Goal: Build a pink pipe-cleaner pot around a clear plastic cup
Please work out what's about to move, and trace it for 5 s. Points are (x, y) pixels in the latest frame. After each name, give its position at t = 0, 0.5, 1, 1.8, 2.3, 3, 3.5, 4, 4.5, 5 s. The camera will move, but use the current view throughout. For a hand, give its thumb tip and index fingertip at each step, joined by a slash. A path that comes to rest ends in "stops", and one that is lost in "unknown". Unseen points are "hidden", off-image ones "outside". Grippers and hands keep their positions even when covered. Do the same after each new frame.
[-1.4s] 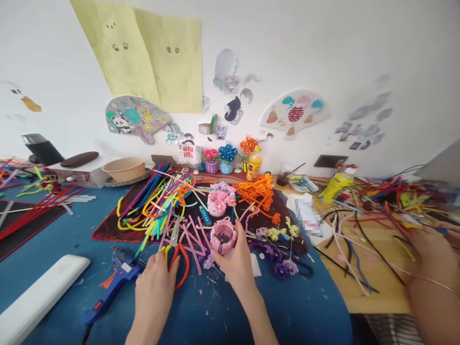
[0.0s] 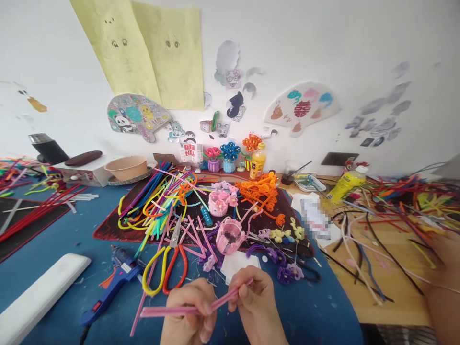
short pink pipe-cleaner pieces: (198, 308) (232, 282) (231, 278) (228, 264) (229, 260) (231, 252) (229, 253) (225, 258) (226, 266) (228, 272)
left hand: (193, 311)/(209, 313) (232, 293)/(228, 324) (232, 283)/(220, 320) (215, 273)/(217, 265) (215, 270)/(219, 263) (213, 261)/(218, 256) (216, 253)/(221, 252) (216, 258)/(224, 262) (219, 265)/(228, 270) (211, 272)/(229, 277)
right hand: (240, 290)/(234, 289) (235, 274)/(229, 281) (230, 269)/(223, 273) (235, 252)/(228, 263) (239, 252)/(232, 258) (245, 247)/(241, 250) (237, 249)/(236, 255) (227, 258)/(223, 268) (227, 264)/(223, 278) (228, 267)/(227, 283)

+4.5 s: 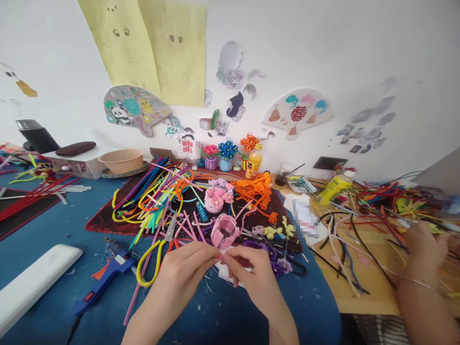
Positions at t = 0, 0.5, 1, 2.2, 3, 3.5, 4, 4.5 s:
short pink pipe-cleaner pieces: (222, 257) (223, 262) (222, 256) (220, 258) (219, 260) (233, 259) (230, 252) (225, 256)
left hand: (216, 255)/(224, 260) (208, 261)/(225, 267) (215, 252)/(220, 258) (221, 255)/(220, 261) (218, 256)/(220, 267) (230, 265)/(229, 254) (221, 253)/(219, 252) (216, 251)/(215, 249)
right hand: (223, 254)/(218, 268) (224, 257)/(221, 272) (225, 255)/(221, 268) (222, 259)/(219, 272) (220, 261)/(216, 274) (235, 247)/(234, 251) (241, 258)/(241, 249) (237, 259)/(232, 259)

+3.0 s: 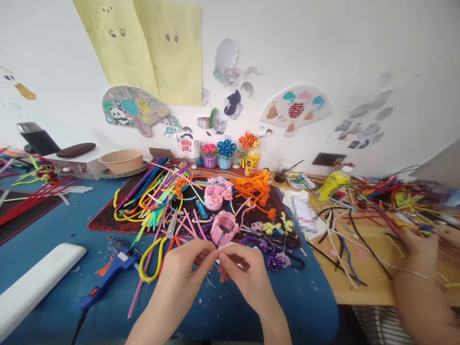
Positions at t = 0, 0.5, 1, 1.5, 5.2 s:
short pink pipe-cleaner pieces: (218, 254) (231, 253) (228, 247) (224, 250) (199, 250)
left hand: (217, 250)/(218, 260) (228, 258)/(227, 248) (219, 247)/(218, 246) (214, 245)/(214, 244) unknown
right hand: (219, 255)/(215, 267) (232, 242)/(233, 246) (239, 252)/(239, 243) (235, 253)/(231, 253) (212, 257)/(207, 259)

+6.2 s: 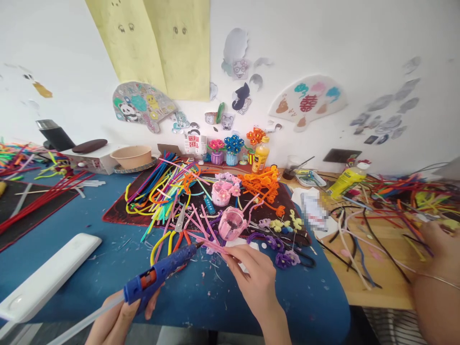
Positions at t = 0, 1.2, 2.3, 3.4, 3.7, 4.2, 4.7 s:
pink pipe-cleaner-covered cup: (232, 224) (232, 224) (232, 207) (236, 213) (238, 214) (242, 220) (247, 241)
short pink pipe-cleaner pieces: (212, 245) (216, 248) (269, 245) (260, 232) (256, 231) (250, 234) (246, 248)
blue hot glue gun: hidden (147, 265) (129, 248) stops
right hand: (229, 253)/(224, 256) (234, 253)/(228, 257) (287, 258)/(283, 260) (279, 238)/(270, 245) (270, 234)/(262, 238) (258, 230)/(256, 242) (248, 240)/(254, 223)

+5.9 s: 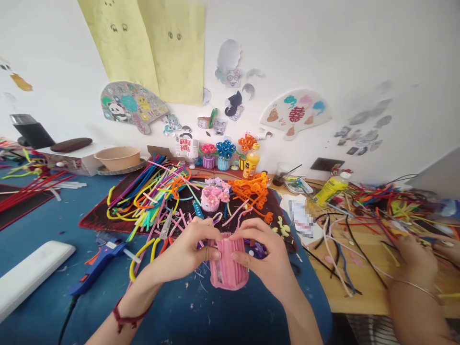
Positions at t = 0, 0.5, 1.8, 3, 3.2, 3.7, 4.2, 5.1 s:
pink pipe-cleaner-covered cup: (229, 262) (228, 258) (228, 253) (233, 225) (232, 224) (232, 225) (231, 225) (229, 231)
short pink pipe-cleaner pieces: (226, 263) (225, 258) (223, 253) (231, 224) (229, 223) (229, 224) (229, 224) (228, 229)
left hand: (225, 249)/(220, 255) (229, 244)/(219, 253) (230, 240)/(213, 251) (229, 230)/(229, 201) (229, 232)/(230, 199) (231, 231)/(232, 200) (227, 227)/(229, 199) (229, 230)/(231, 207)
right hand: (229, 252)/(230, 243) (231, 248)/(230, 238) (238, 269)/(221, 229) (233, 239)/(232, 198) (232, 240)/(230, 198) (232, 240)/(230, 198) (232, 238)/(230, 199) (231, 225)/(234, 203)

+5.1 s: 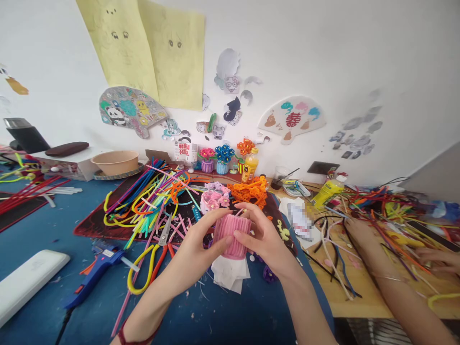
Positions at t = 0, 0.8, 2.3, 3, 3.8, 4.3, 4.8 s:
pink pipe-cleaner-covered cup: (231, 237) (232, 235) (233, 244) (229, 259) (232, 246) (228, 258) (228, 251)
short pink pipe-cleaner pieces: (230, 235) (230, 234) (230, 243) (228, 260) (231, 247) (227, 258) (227, 250)
left hand: (232, 236)/(233, 212) (233, 236)/(229, 212) (206, 222)/(201, 239) (235, 251)/(233, 226) (230, 243)/(225, 215) (228, 240)/(222, 217) (233, 256)/(222, 209)
right hand: (234, 231)/(235, 208) (251, 225)/(241, 211) (240, 250)/(233, 241) (232, 273)/(231, 258) (232, 263)/(229, 223) (247, 261)/(227, 230) (242, 258)/(236, 228)

